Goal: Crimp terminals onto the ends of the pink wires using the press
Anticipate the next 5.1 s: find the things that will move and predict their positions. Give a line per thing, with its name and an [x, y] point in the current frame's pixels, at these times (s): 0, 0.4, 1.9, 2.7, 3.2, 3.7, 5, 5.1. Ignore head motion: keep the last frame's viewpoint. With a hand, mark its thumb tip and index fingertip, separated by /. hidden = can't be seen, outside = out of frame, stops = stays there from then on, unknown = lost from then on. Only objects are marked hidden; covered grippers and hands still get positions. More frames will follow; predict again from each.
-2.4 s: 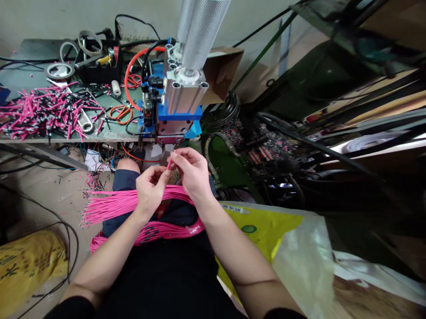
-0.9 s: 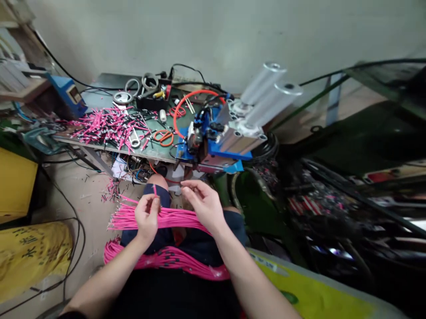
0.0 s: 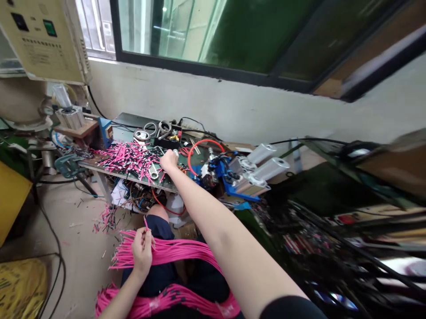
metal hex key: [162, 152] [227, 102] [294, 154] [284, 157] [276, 157] [275, 157] [421, 142] [284, 153]
left hand: [148, 231]/[149, 232] [151, 231]/[150, 231] [158, 232]/[156, 229] [157, 232]/[156, 230] [156, 233]/[155, 230] stops
right hand: [160, 156]/[162, 155] [217, 123]/[214, 115] [306, 166]/[283, 164] [276, 164]/[288, 166] [276, 164]/[270, 159] [280, 167]/[264, 159] [357, 141]/[323, 128] unknown

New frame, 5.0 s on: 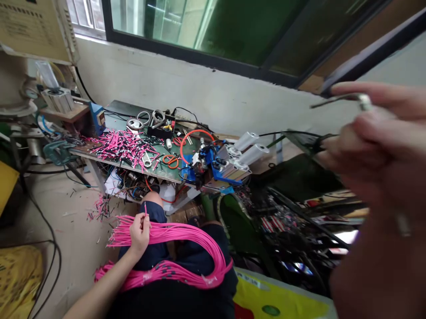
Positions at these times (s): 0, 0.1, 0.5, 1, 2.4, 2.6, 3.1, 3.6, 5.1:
metal hex key: [373, 124] [266, 137] [157, 151] [159, 154] stops
pink wire: [145, 210] [146, 209] [153, 208] [205, 201] [223, 195] [222, 194] [217, 210] [207, 213] [210, 216]
left hand: [148, 217]/[148, 217] [148, 217]/[149, 217] [156, 212]/[154, 217] [208, 211]/[201, 215] [231, 202]/[222, 202] [230, 203]/[221, 203] [213, 209]/[210, 207] [207, 212]/[207, 212] [211, 214]/[209, 212]

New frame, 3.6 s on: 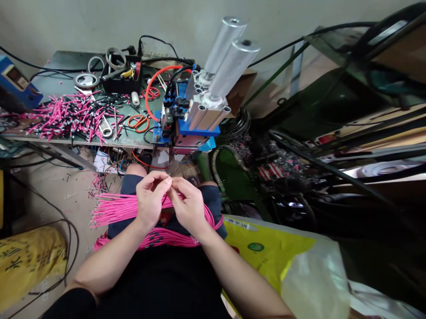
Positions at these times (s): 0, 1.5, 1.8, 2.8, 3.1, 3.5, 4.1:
pink wire: [170, 182] [173, 185] [176, 182] [180, 181] [180, 181] [186, 168] [192, 152]
left hand: [169, 180]/[169, 180] [174, 182]/[171, 180] [176, 180]/[173, 178] [180, 176]/[176, 174] [183, 175]/[177, 174] [191, 164]/[186, 163] [198, 157]/[192, 150]
right hand: [167, 186]/[162, 191] [170, 187]/[167, 190] [175, 184]/[177, 180] [176, 181]/[178, 180] [177, 177]/[176, 178] [183, 168]/[181, 171] [191, 150]/[191, 156]

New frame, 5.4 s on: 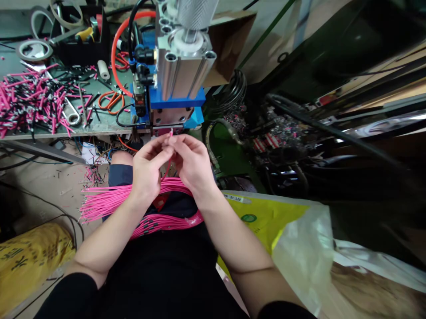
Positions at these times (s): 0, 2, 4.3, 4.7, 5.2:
pink wire: [171, 136] [203, 156] hidden hidden hidden
pink wire: hidden hidden [105, 187] [128, 168] [155, 171]
left hand: [175, 146]/[168, 136] [152, 185]/[154, 182] [79, 212]/[66, 217] [118, 171]/[123, 167] [156, 172]/[159, 181]
right hand: [169, 138]/[170, 145] [228, 170]/[224, 173] [126, 182]/[133, 186] [141, 182]/[146, 187] [159, 175]/[159, 167]

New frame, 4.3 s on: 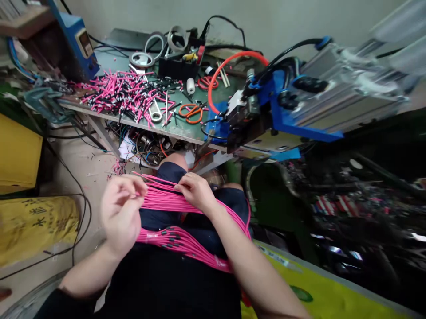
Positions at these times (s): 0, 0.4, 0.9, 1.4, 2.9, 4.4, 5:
pink wire: [163, 181] [191, 171] [238, 185] [243, 193] [248, 204] [240, 196] [236, 195]
left hand: [149, 195]/[139, 195] [188, 170]/[188, 168] [240, 186]/[235, 196] [243, 193]/[236, 201] [245, 203]/[246, 211] [238, 198]/[239, 199] [234, 196]/[236, 199]
right hand: [175, 184]/[180, 190] [197, 189]/[198, 197] [246, 191]/[245, 182] [252, 194]/[248, 194] [259, 203]/[263, 209] [245, 194]/[245, 196] [242, 193]/[239, 194]

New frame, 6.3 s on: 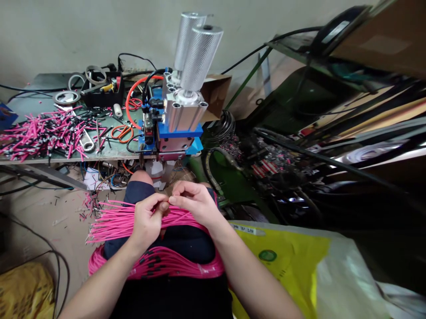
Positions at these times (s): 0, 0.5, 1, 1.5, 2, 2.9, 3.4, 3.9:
pink wire: [168, 203] [169, 200] [174, 194] [177, 169] [179, 162] stops
left hand: [167, 202]/[171, 207] [168, 201]/[172, 203] [174, 199]/[173, 200] [179, 178]/[179, 178] [183, 169]/[181, 165] [189, 168]/[185, 163] stops
right hand: [168, 200]/[175, 201] [168, 198]/[171, 199] [175, 185]/[184, 189] [175, 170]/[172, 173] [176, 157]/[177, 164] [179, 156]/[180, 164] [179, 156]/[179, 163] [179, 155]/[183, 164]

